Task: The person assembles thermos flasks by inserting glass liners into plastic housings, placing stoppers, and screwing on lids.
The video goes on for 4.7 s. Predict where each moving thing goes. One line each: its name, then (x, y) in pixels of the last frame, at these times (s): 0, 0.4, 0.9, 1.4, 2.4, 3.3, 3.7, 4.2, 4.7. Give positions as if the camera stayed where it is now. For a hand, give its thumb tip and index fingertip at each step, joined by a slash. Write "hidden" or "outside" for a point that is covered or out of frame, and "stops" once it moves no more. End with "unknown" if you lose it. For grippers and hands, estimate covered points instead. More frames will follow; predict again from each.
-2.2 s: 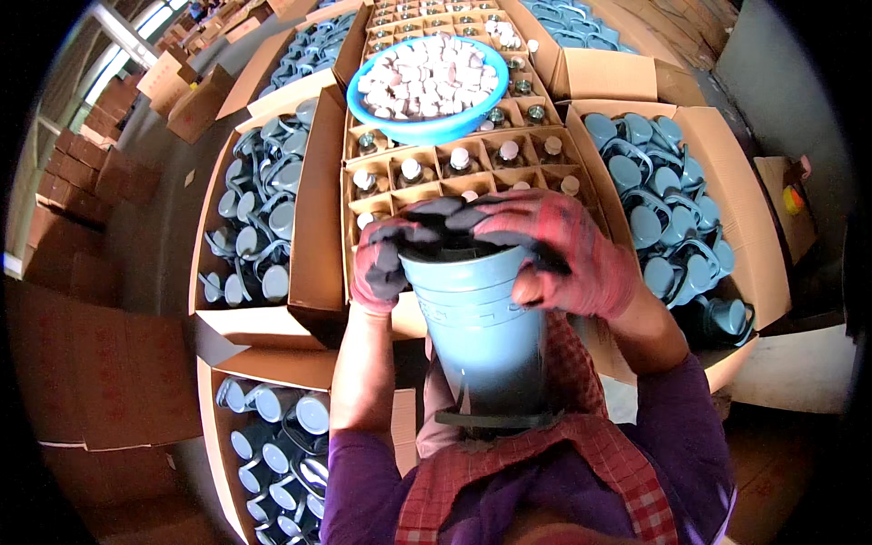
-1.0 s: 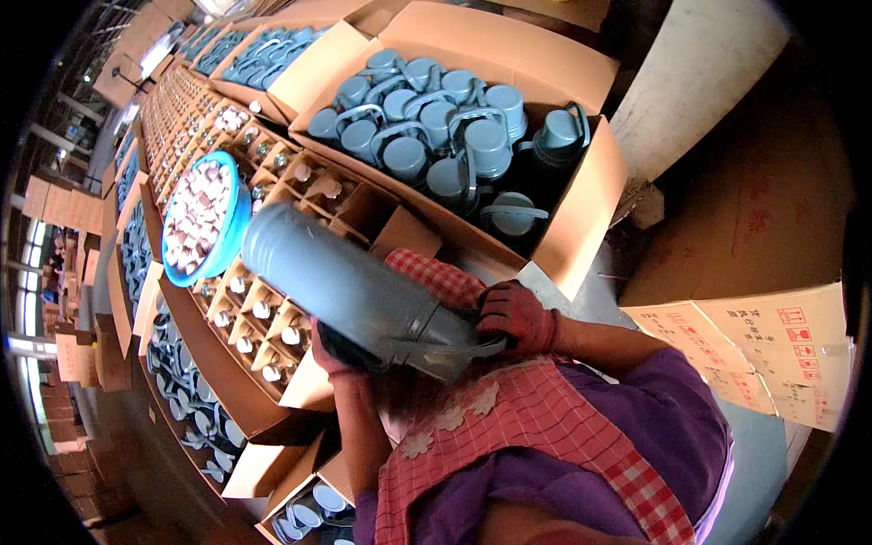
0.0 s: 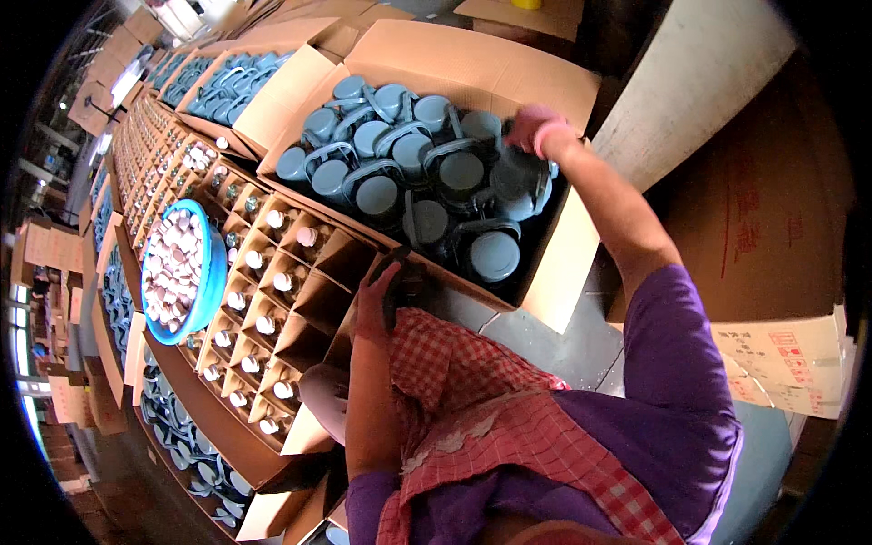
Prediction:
blue plastic thermos housing: (520, 184) (534, 207) stops
blue plastic thermos housing: (545, 173) (541, 172) (566, 123) (316, 322) (310, 413) (323, 391) (323, 391) (323, 391) (338, 395)
round blue thermos base cap: hidden hidden hidden (216, 255) (228, 390) (223, 324) (179, 405) (172, 371) (233, 375)
silvery glass liner: hidden hidden hidden hidden (262, 273) (183, 299) (158, 329) (252, 379) hidden
left hand: (384, 270)/(393, 257) (394, 271)/(393, 256) (433, 270)/(435, 249) (279, 331)/(301, 298) (219, 435)/(197, 387) (239, 311)/(251, 288) (162, 346)/(163, 311) (165, 413)/(156, 381) (238, 443)/(212, 396)
right hand: (507, 142)/(526, 134) (527, 150)/(548, 141) (586, 101)/(596, 84) (458, 411)/(417, 394) (236, 345)/(224, 340) (206, 284)/(160, 288) (121, 225)/(119, 211) (247, 369)/(229, 359) (251, 304)/(249, 316)

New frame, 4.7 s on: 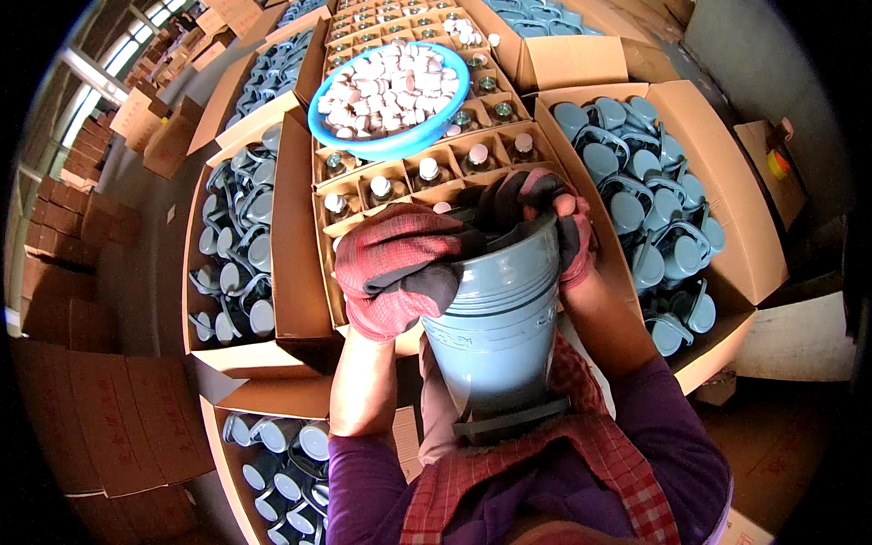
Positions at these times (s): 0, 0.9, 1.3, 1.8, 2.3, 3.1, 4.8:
blue plastic thermos housing: (497, 334) (485, 342) (477, 356) (488, 343) (485, 339) (483, 348) (780, 311)
round blue thermos base cap: (484, 243) (463, 256) (451, 275) (461, 259) (463, 255) (464, 265) (756, 230)
left hand: (462, 322)/(453, 243) (477, 332)/(458, 257) (391, 327)/(400, 290) (392, 212)/(452, 225) (463, 330)/(438, 240) (407, 259)/(442, 253) (611, 247)/(619, 244)
right hand: (556, 201)/(515, 204) (546, 181)/(475, 180) (513, 221)/(461, 235) (487, 275)/(477, 241) (514, 307)/(490, 218) (540, 301)/(491, 267) (799, 366)/(816, 363)

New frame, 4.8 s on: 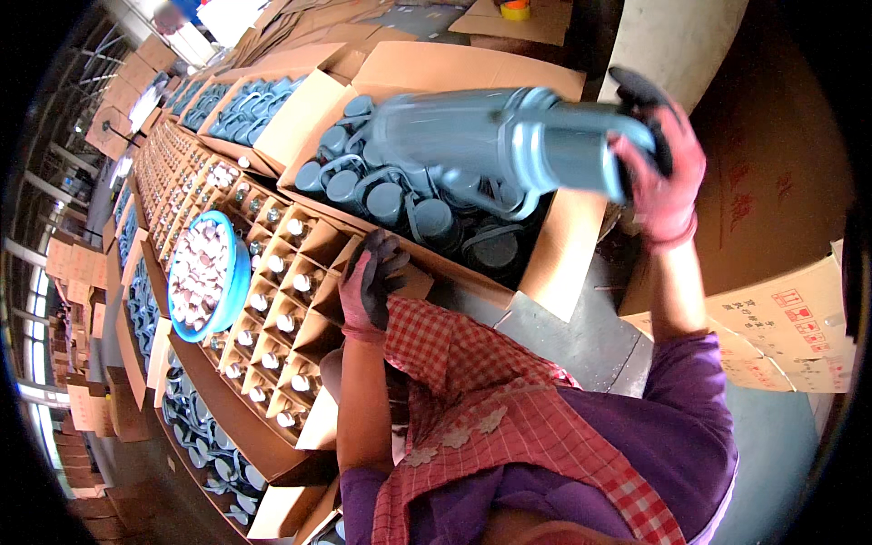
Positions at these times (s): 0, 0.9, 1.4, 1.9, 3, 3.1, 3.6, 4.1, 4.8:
blue plastic thermos housing: (497, 140) (532, 149) (539, 150) stops
blue plastic thermos housing: hidden (477, 145) (471, 116) (341, 303) (282, 408) stops
round blue thermos base cap: hidden hidden hidden (243, 225) (212, 368) (206, 373) (247, 358) (200, 406) (215, 357)
silvery glass liner: (305, 287) (305, 287) (305, 287) (305, 287) (305, 287) (314, 285) (231, 301) (198, 303) (248, 359)
left hand: (358, 255)/(374, 240) (353, 304)/(369, 287) (347, 297)/(372, 278) (323, 295)/(327, 279) (200, 402)/(192, 392) (189, 402)/(187, 383) (253, 344)/(265, 321) (197, 366)/(202, 334) (227, 396)/(206, 371)
right hand: (602, 139)/(623, 109) (462, 128)/(481, 119) (479, 79)/(497, 78) (478, 388)/(437, 371) (289, 282)/(287, 264) (315, 290)/(303, 269) (245, 295)/(200, 284) (164, 216)/(164, 215) (226, 279)/(221, 291)

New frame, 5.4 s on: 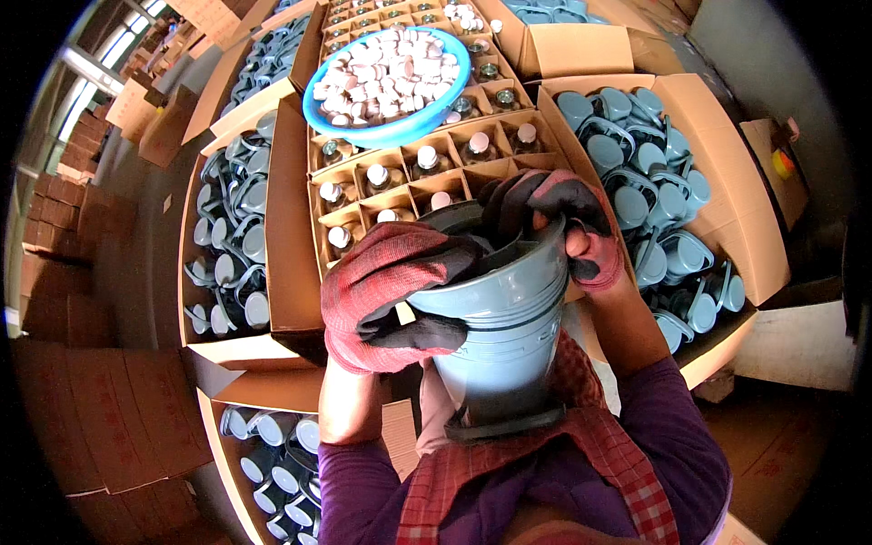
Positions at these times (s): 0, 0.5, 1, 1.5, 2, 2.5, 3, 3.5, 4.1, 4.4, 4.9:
blue plastic thermos housing: (499, 347) (494, 346) (495, 355) (486, 328) (493, 338) (515, 339) (517, 351) (522, 424) (482, 322) (696, 245) (738, 242)
round blue thermos base cap: (484, 259) (481, 252) (479, 262) (472, 237) (479, 234) (519, 249) (513, 274) (544, 430) (387, 243) (621, 150) hidden
left hand: (461, 353)/(440, 268) (459, 324)/(442, 254) (479, 353)/(464, 262) (444, 292)/(439, 237) (424, 290)/(434, 231) (561, 274)/(529, 218) (403, 205)/(453, 189) (423, 257)/(459, 239) (413, 300)/(440, 284) (569, 233)/(587, 230) (566, 261)/(576, 256)
right hand: (575, 280)/(527, 208) (575, 251)/(524, 208) (531, 331)/(523, 236) (587, 219)/(526, 156) (603, 213)/(533, 175) (609, 172)/(516, 158) (598, 319)/(538, 272) (591, 436)/(526, 428) (571, 408)/(581, 378) (732, 349)/(740, 343) (752, 262)/(763, 241)

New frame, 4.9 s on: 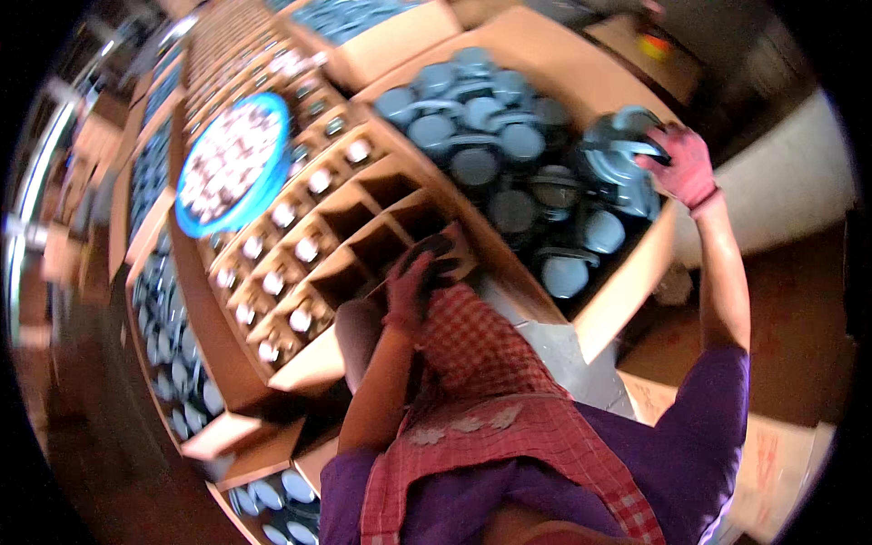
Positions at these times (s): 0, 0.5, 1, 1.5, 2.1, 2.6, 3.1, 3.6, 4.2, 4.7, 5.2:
blue plastic thermos housing: (616, 150) (585, 145) hidden hidden hidden hidden hidden hidden hidden hidden hidden
blue plastic thermos housing: (553, 192) (553, 192) (572, 166) (386, 196) (395, 304) (339, 345) (290, 360) (297, 360) stops
round blue thermos base cap: hidden hidden hidden (187, 197) (347, 215) (263, 284) (247, 314) (215, 289) (248, 336) (170, 345) (186, 297)
silvery glass liner: (311, 249) (311, 249) (311, 249) hidden hidden hidden hidden hidden (193, 270) (175, 251) (257, 321)
left hand: (425, 253)/(440, 242) (412, 259)/(427, 240) (410, 259)/(428, 240) (349, 231)/(363, 212) (368, 302)/(364, 281) (275, 296)/(308, 262) (186, 353)/(194, 306) (187, 334)/(176, 315) (255, 321)/(268, 297) (167, 292)/(174, 256) (172, 335)/(176, 301)
right hand: (641, 162)/(646, 135) (593, 183)/(595, 161) (591, 137)/(603, 125) (619, 211)/(600, 209) (299, 238)/(292, 190) (254, 287)/(260, 264) (242, 305)/(213, 279) (311, 268)/(299, 246) (198, 272)/(150, 260) (155, 158)/(151, 152) (279, 308)/(251, 305)

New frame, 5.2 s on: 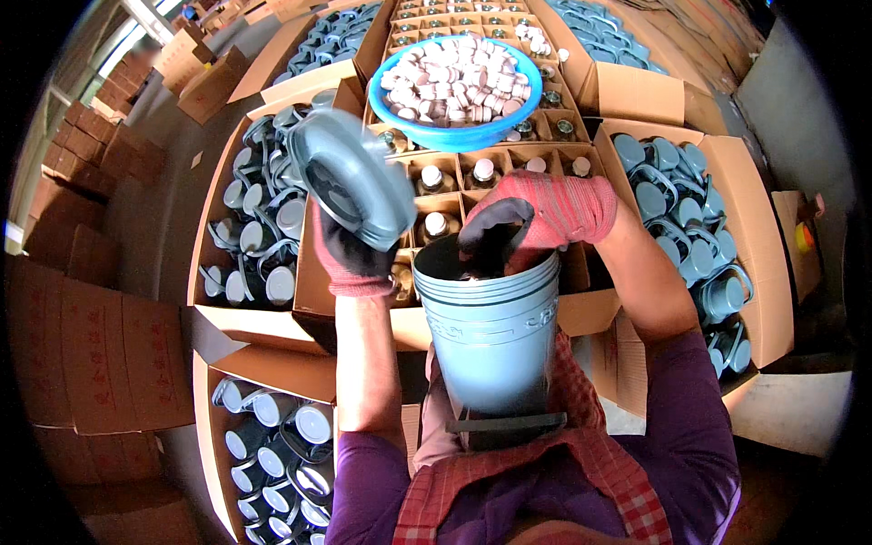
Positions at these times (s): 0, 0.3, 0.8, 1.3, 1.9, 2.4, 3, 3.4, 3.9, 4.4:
blue plastic thermos housing: (493, 341) (493, 341) (503, 355) (510, 375) (508, 366) (507, 360) (539, 361) (577, 360) (587, 358) (572, 345)
round blue thermos base cap: (352, 177) (481, 236) (491, 264) (500, 286) (501, 274) (498, 264) (564, 295) (630, 302) (627, 266) (599, 241)
left hand: (305, 205)/(331, 172) (438, 283)/(427, 222) (449, 354)/(444, 264) (480, 368)/(469, 286) (474, 336)/(472, 270) (502, 324)/(491, 260) (536, 263)/(570, 264) (576, 318)/(579, 297) (591, 389)/(552, 325) (541, 342)/(527, 295)
right hand: (501, 269)/(465, 244) (564, 177)/(503, 174) (585, 250)/(524, 228) (561, 362)/(539, 242) (547, 325)/(534, 243) (608, 233)/(542, 186) (609, 332)/(570, 293) (631, 312)/(638, 268) (624, 254)/(638, 242) (654, 216)/(617, 217)

